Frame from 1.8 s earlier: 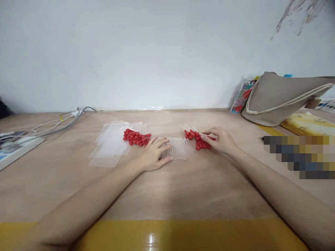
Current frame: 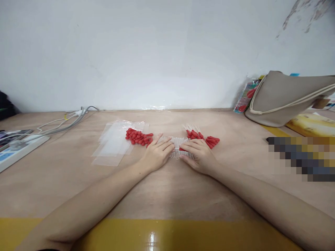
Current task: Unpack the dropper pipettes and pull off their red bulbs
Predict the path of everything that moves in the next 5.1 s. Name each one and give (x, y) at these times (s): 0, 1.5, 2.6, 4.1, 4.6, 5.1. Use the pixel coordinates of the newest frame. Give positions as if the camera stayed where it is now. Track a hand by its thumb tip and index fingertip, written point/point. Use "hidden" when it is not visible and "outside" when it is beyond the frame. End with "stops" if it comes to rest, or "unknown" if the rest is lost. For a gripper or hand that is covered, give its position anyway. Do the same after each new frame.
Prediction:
red rubber bulb: (183, 149) (212, 131) (212, 135) hidden hidden hidden
clear pipette tube: (174, 148) (165, 140) hidden hidden hidden hidden
red rubber bulb: hidden hidden hidden (195, 125) (183, 148) (182, 150)
clear pipette tube: hidden hidden hidden (186, 121) (173, 149) (176, 149)
left hand: (172, 150)/(176, 148) (163, 143)/(165, 143) (176, 152)/(173, 143) (173, 150)/(173, 136) (173, 149)/(174, 148) (176, 155)/(176, 155)
right hand: (182, 156)/(180, 148) (211, 134)/(208, 131) (213, 134)/(214, 134) (199, 127)/(196, 125) (188, 151)/(184, 147) (183, 155)/(179, 152)

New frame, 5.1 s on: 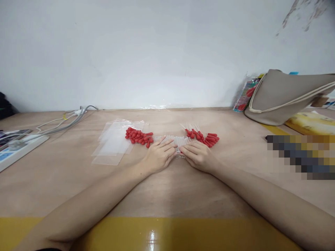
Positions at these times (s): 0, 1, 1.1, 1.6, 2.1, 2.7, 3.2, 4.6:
red rubber bulb: (182, 149) (199, 140) (207, 133) (222, 126) (213, 131) hidden hidden hidden
clear pipette tube: (175, 148) (167, 145) (161, 137) (154, 142) hidden hidden hidden hidden
red rubber bulb: hidden hidden hidden hidden hidden hidden (195, 130) (181, 155)
clear pipette tube: hidden hidden hidden hidden hidden hidden (187, 127) (174, 154)
left hand: (176, 154)/(176, 154) (164, 148)/(166, 150) (157, 142)/(160, 142) (150, 142)/(155, 141) (156, 147)/(155, 146) (150, 155)/(152, 154) (157, 152)/(157, 152) (176, 154)/(177, 155)
right hand: (183, 154)/(178, 151) (201, 145)/(194, 142) (206, 136)/(203, 132) (220, 128)/(221, 126) (215, 132)/(213, 131) (202, 132)/(201, 133) (194, 130)/(196, 137) (182, 157)/(179, 155)

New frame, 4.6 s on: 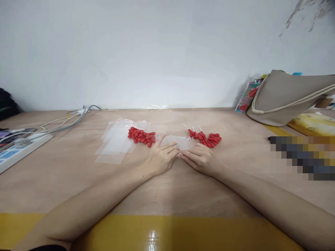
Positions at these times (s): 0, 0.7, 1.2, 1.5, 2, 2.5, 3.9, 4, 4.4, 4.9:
red rubber bulb: (183, 154) (205, 139) (222, 127) (214, 131) (213, 132) hidden hidden hidden hidden hidden
clear pipette tube: (176, 153) (174, 149) (187, 139) (192, 141) hidden hidden hidden hidden hidden hidden
red rubber bulb: hidden hidden hidden hidden hidden (198, 132) (183, 156) (183, 156) (182, 161) (183, 165)
clear pipette tube: hidden hidden hidden hidden hidden (189, 128) (175, 156) (176, 155) (176, 161) (177, 164)
left hand: (179, 154)/(180, 155) (171, 150)/(171, 149) (185, 145)/(191, 145) (191, 146)/(195, 144) (200, 156)/(196, 148) (178, 160)/(180, 158) (171, 156)/(175, 153) (174, 157)/(177, 153) (176, 162)/(178, 161) (176, 165)/(177, 166)
right hand: (184, 157)/(181, 154) (205, 140)/(202, 137) (223, 128)/(223, 125) (215, 129)/(216, 130) (219, 126)/(216, 129) (194, 131)/(196, 132) (182, 160)/(179, 153) (182, 159)/(179, 156) (184, 162)/(180, 160) (184, 168)/(181, 164)

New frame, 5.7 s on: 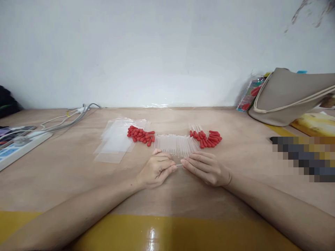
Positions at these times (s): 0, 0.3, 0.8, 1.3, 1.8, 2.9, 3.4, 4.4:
red rubber bulb: (185, 165) (195, 155) (219, 127) (215, 129) (215, 131) (215, 131) (215, 131) hidden
clear pipette tube: (177, 165) (174, 157) (154, 140) (156, 143) hidden hidden hidden hidden
red rubber bulb: hidden hidden hidden hidden hidden (200, 133) (182, 154) (212, 132)
clear pipette tube: hidden hidden hidden hidden hidden (190, 126) (173, 154) (157, 134)
left hand: (176, 166)/(175, 171) (169, 159)/(167, 165) (153, 139)/(157, 136) (162, 144)/(161, 138) (160, 149)/(162, 142) (164, 153)/(168, 141) (174, 154)/(176, 152) (153, 141)/(157, 137)
right hand: (191, 168)/(183, 166) (200, 160)/(192, 158) (221, 128)/(222, 123) (217, 129)/(217, 129) (220, 127)/(219, 128) (202, 135)/(204, 137) (184, 157)/(185, 155) (211, 134)/(209, 133)

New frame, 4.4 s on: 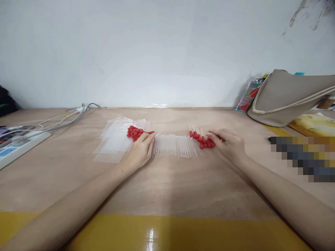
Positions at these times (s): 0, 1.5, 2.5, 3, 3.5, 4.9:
red rubber bulb: hidden (200, 134) (185, 153) (182, 157) (183, 163) (212, 133)
clear pipette tube: hidden (192, 128) (176, 153) (176, 157) (177, 162) (164, 137)
left hand: (153, 142)/(157, 137) (163, 147)/(164, 142) (172, 156)/(177, 149) (175, 159)/(175, 156) (176, 164)/(173, 166) (163, 142)/(168, 140)
right hand: (210, 135)/(208, 133) (195, 134)/(201, 134) (190, 156)/(191, 156) (181, 160)/(181, 154) (185, 164)/(182, 162) (213, 134)/(216, 135)

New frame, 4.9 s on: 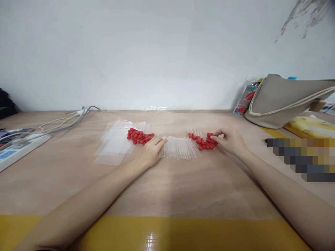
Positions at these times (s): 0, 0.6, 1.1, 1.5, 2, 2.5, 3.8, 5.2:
red rubber bulb: hidden hidden hidden (205, 140) (206, 129) (181, 152) (201, 143) hidden
clear pipette tube: hidden hidden hidden (199, 132) (200, 121) (173, 151) (166, 147) hidden
left hand: (163, 144)/(168, 142) (166, 162)/(171, 143) (165, 157)/(169, 147) (165, 158)/(169, 146) (165, 149)/(169, 138) (172, 152)/(175, 148) (162, 150)/(165, 147) (173, 161)/(173, 146)
right hand: (212, 136)/(215, 137) (206, 140)/(207, 137) (204, 142)/(201, 142) (206, 141)/(205, 142) (212, 136)/(206, 132) (188, 156)/(182, 152) (203, 148)/(198, 144) (203, 142)/(206, 140)

